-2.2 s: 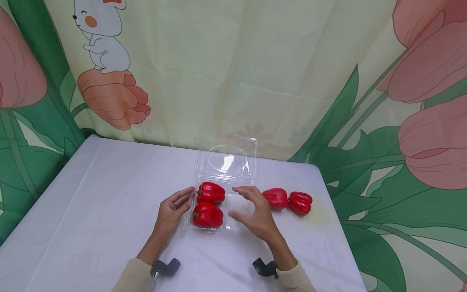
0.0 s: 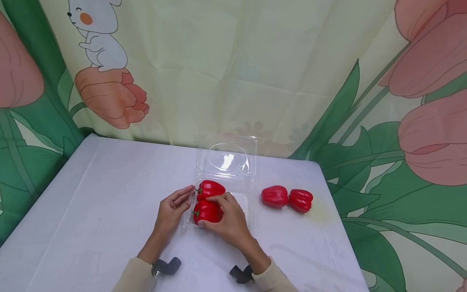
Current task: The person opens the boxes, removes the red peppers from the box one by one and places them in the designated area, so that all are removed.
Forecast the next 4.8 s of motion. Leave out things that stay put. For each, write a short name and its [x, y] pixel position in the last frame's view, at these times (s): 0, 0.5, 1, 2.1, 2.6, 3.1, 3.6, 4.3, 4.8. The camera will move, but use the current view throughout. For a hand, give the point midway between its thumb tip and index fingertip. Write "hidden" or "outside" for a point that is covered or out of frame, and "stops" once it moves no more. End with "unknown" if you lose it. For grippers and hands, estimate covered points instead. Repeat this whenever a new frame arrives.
red bell pepper: [208, 213] [209, 212] [210, 211] [223, 207] [231, 205] [238, 204] [247, 203] [259, 204] [269, 207]
right hand: [205, 211] [207, 210] [210, 207] [224, 204] [232, 203] [239, 201] [249, 202] [262, 202] [272, 206]

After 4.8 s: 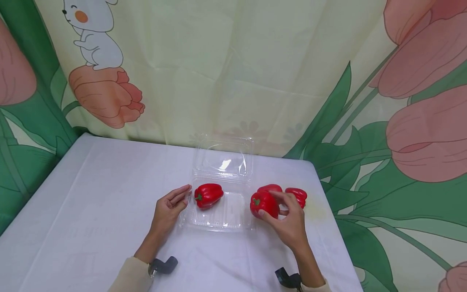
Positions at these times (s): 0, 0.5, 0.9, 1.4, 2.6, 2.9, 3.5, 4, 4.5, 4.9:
red bell pepper: [265, 205] [271, 211] [272, 214] stops
right hand: [268, 204] [275, 208] [275, 211] [273, 215] [275, 207] [269, 205] [248, 202] [234, 200] [224, 199] [217, 197]

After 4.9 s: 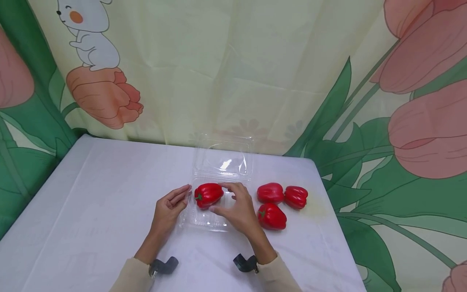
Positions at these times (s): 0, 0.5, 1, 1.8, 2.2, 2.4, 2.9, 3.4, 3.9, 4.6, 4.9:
red bell pepper: [209, 195] [209, 195] [209, 195] [214, 193] [219, 193] [223, 192] [234, 193] [244, 194] [255, 196] [270, 197] [277, 197]
right hand: [216, 197] [209, 194] [206, 193] [213, 192] [219, 190] [223, 190] [234, 191] [244, 192] [257, 194] [274, 194] [280, 195]

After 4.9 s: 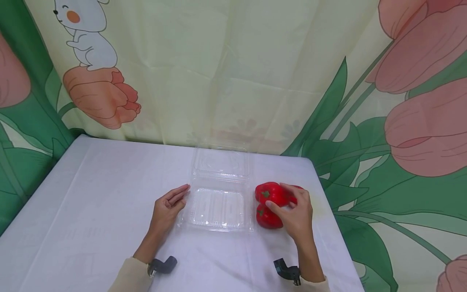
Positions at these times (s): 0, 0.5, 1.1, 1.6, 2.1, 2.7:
red bell pepper: [274, 196] [285, 198] [292, 202] [297, 209] [299, 215] [300, 219]
right hand: [278, 194] [288, 196] [297, 200] [302, 205] [304, 211] [304, 215]

